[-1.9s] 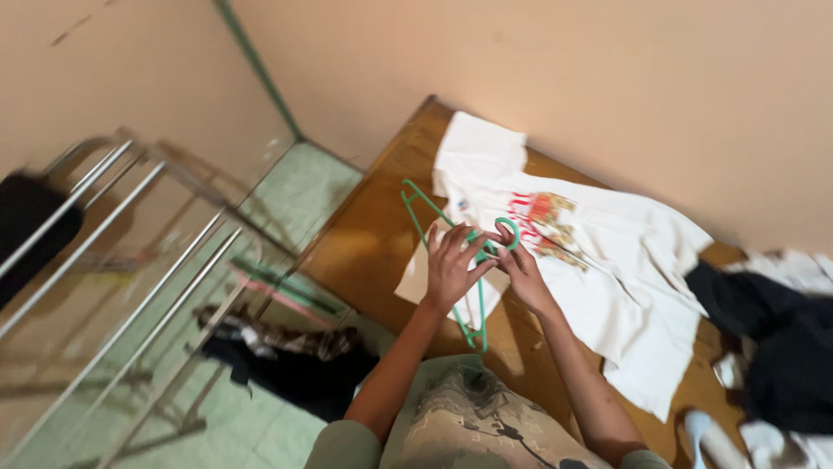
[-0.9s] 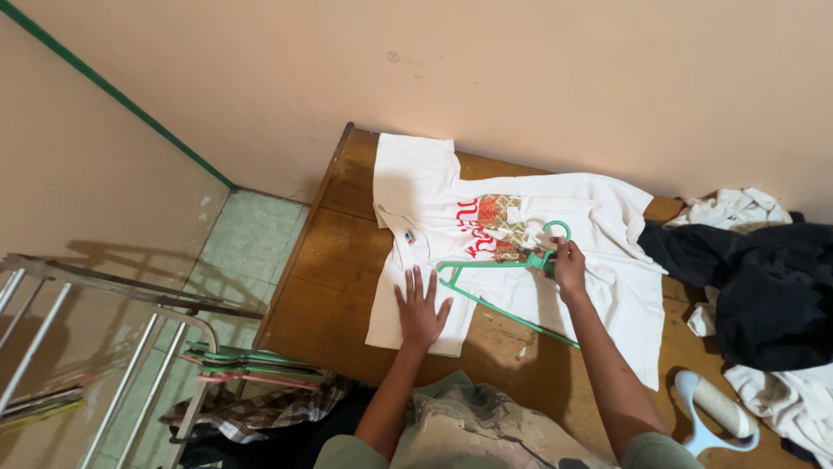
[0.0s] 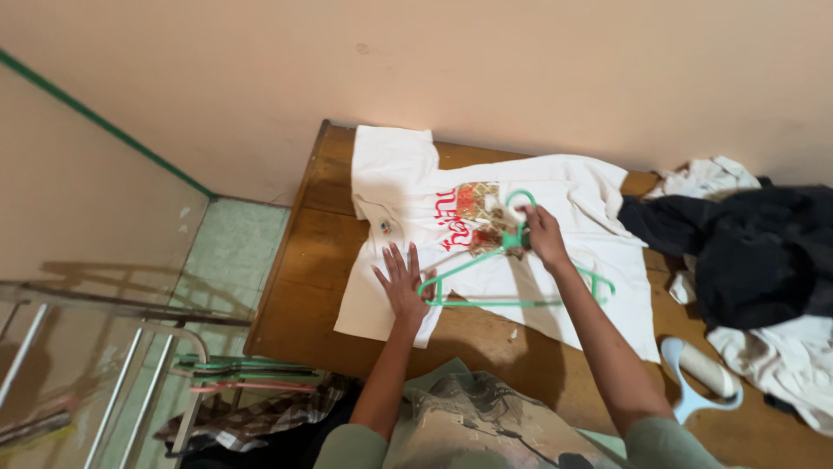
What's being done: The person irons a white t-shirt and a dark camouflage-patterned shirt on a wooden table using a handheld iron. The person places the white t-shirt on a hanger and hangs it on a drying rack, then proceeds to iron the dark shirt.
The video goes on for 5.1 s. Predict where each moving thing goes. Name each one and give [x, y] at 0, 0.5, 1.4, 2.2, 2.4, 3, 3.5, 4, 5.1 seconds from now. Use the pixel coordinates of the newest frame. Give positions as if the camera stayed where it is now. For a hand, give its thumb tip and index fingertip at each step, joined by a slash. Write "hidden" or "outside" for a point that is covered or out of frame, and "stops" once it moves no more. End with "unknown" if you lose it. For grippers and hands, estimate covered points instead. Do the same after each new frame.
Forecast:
green plastic hanger: [515, 276] [468, 235] [477, 274] [548, 272] [545, 285] [523, 292] [480, 233] [501, 257] [513, 333]
white Thailand t-shirt: [501, 241] [501, 241] [503, 242] [498, 251] [496, 258] [477, 262] [471, 252] [480, 259] [464, 303]
left hand: [432, 273]/[411, 245] [430, 267]/[403, 244] [416, 260]/[403, 230] [466, 270]/[434, 234] [457, 270]/[431, 231] [432, 256]/[414, 218] [415, 231]/[395, 203] [422, 236]/[402, 206] [394, 253]/[375, 221]
right hand: [529, 209]/[518, 213] [445, 182]/[447, 185] [485, 216]/[494, 213] [530, 215]/[534, 209] [534, 229]/[538, 227] [527, 235]/[532, 221] [455, 173]/[458, 175] [478, 203]/[478, 186] [546, 278]/[563, 264]

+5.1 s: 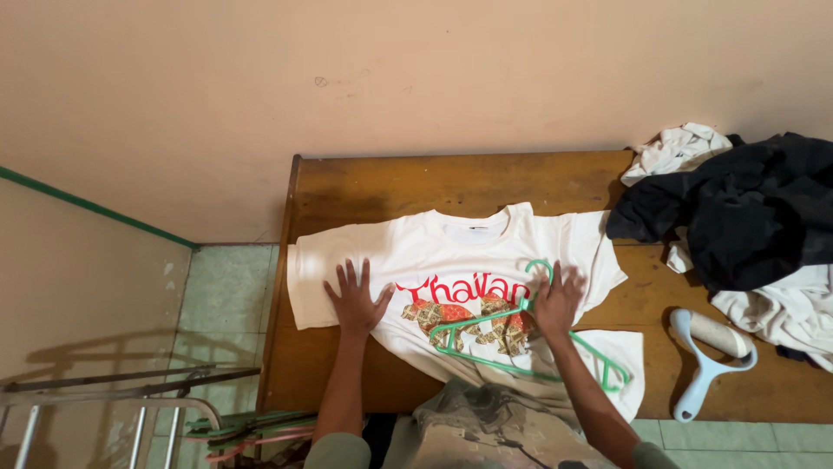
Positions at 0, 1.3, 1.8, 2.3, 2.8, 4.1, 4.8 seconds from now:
green plastic hanger: [525, 339] [527, 312] [536, 231] [525, 208] [513, 207] [442, 213] [441, 209]
white Thailand t-shirt: [471, 319] [475, 308] [468, 309] [464, 303] stops
left hand: [392, 287]/[367, 259] [439, 257]/[427, 229] [427, 236]/[417, 208] [428, 215]/[419, 199] [420, 206]/[416, 207] [436, 197]/[429, 197] [427, 191]/[421, 193]
right hand: [544, 278]/[557, 261] [542, 246]/[542, 259] [557, 162]/[560, 181] [534, 145]/[531, 169] [519, 144]/[515, 162] [435, 161]/[441, 173] [521, 187]/[520, 180]

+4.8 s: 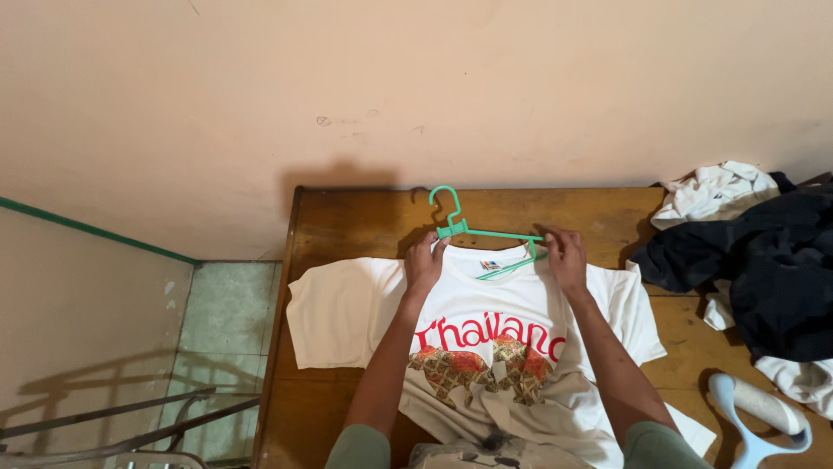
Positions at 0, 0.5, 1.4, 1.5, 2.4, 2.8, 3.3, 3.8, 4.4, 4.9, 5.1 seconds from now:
green plastic hanger: [461, 258] [464, 264] [452, 269] [452, 269] [452, 269] [453, 269] [453, 270] [459, 280] [461, 285] [482, 273] [482, 278]
left hand: [447, 238]/[440, 239] [440, 233]/[435, 227] [448, 236]/[436, 227] [447, 236]/[435, 227] [441, 236]/[432, 226] [439, 235]/[432, 226] [439, 237]/[433, 228] [452, 243]/[449, 233] [463, 251]/[454, 237] [439, 287]/[428, 255] [438, 297]/[420, 263]
right hand: [550, 237]/[549, 228] [520, 247]/[518, 243] [542, 254]/[526, 242] [546, 257]/[529, 242] [561, 259]/[562, 254] [561, 267]/[551, 257] [550, 282]/[552, 270] [557, 252]/[557, 245] [499, 273]/[496, 260] [527, 267]/[532, 263] [556, 261]/[573, 235]

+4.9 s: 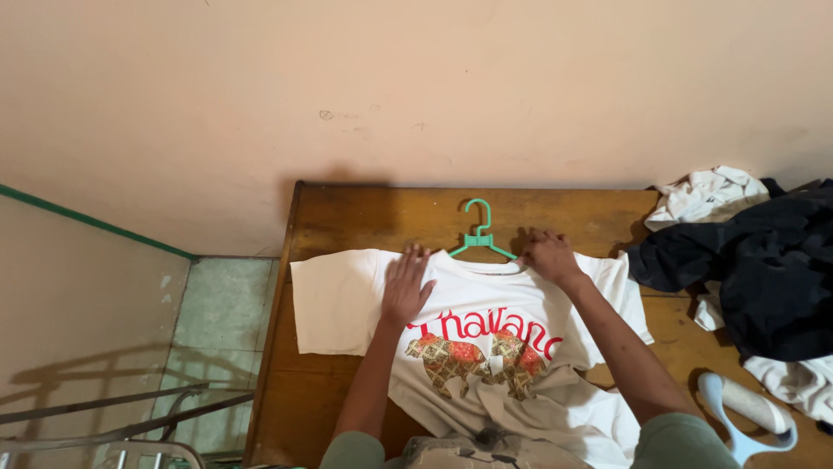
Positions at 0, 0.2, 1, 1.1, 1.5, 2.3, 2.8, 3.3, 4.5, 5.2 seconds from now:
green plastic hanger: [478, 267] [477, 271] [468, 272] [469, 272] [492, 261] [486, 257] [483, 250] [484, 249] [423, 367] outside
white Thailand t-shirt: [476, 352] [476, 355] [477, 356] [476, 356] [475, 354] [478, 354] [476, 349] [472, 347] [475, 439] outside
left hand: [436, 279]/[425, 247] [434, 288]/[418, 255] [440, 299]/[416, 261] [440, 300]/[412, 261] [441, 307]/[414, 263] [453, 287]/[434, 255] [433, 256]/[427, 243] [441, 254]/[431, 245] [376, 417]/[363, 414] outside
right hand: [522, 263]/[527, 259] [550, 256]/[567, 232] [501, 259]/[502, 251] [495, 257]/[495, 250] [517, 246]/[516, 233] [507, 268]/[531, 239] [520, 244]/[522, 233] [524, 244]/[527, 239] [454, 330]/[461, 322] outside

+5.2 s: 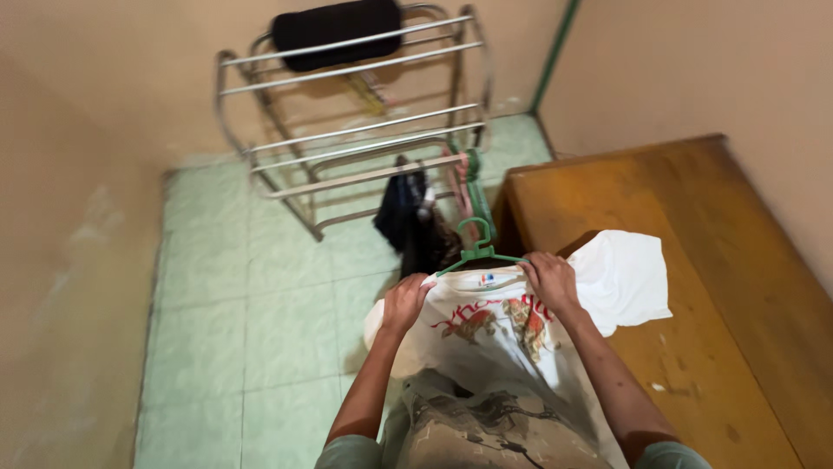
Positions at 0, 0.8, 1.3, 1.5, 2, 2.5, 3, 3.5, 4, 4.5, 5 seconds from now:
green plastic hanger: [480, 268] [358, 266] [359, 244] [363, 238] [364, 239] [363, 239] [360, 243] [362, 245] [378, 227] hidden hidden
white Thailand t-shirt: [495, 332] [377, 303] [385, 310] [381, 308] [379, 304] [380, 305] [382, 301] [385, 308] [411, 289] [411, 289] hidden
left hand: [433, 281]/[427, 278] [320, 261]/[319, 252] [351, 241]/[343, 208] [363, 231]/[351, 195] [371, 227]/[358, 194] [368, 231]/[361, 202] [365, 233]/[363, 206] [370, 239]/[366, 208] [389, 256]/[385, 225] [491, 277]/[505, 246] [597, 376]/[633, 373]
right hand: [520, 263]/[526, 260] [390, 278]/[393, 279] [370, 266]/[377, 269] [372, 261]/[378, 264] [366, 261]/[374, 263] [361, 259]/[369, 258] [363, 261]/[368, 258] [366, 249]/[371, 230] [402, 245]/[403, 225] [519, 269]/[535, 251] [635, 416]/[663, 412]

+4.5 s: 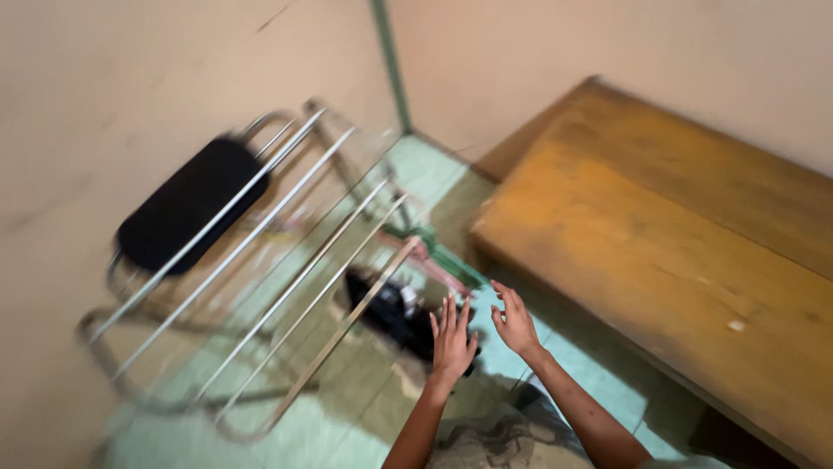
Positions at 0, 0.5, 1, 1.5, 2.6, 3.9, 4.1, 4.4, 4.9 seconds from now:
left hand: [475, 334]/[465, 298] [625, 355]/[649, 330] [724, 354]/[755, 334] outside outside outside outside outside outside
right hand: [493, 310]/[494, 284] [681, 366]/[697, 347] [798, 401]/[827, 386] outside outside outside outside outside outside

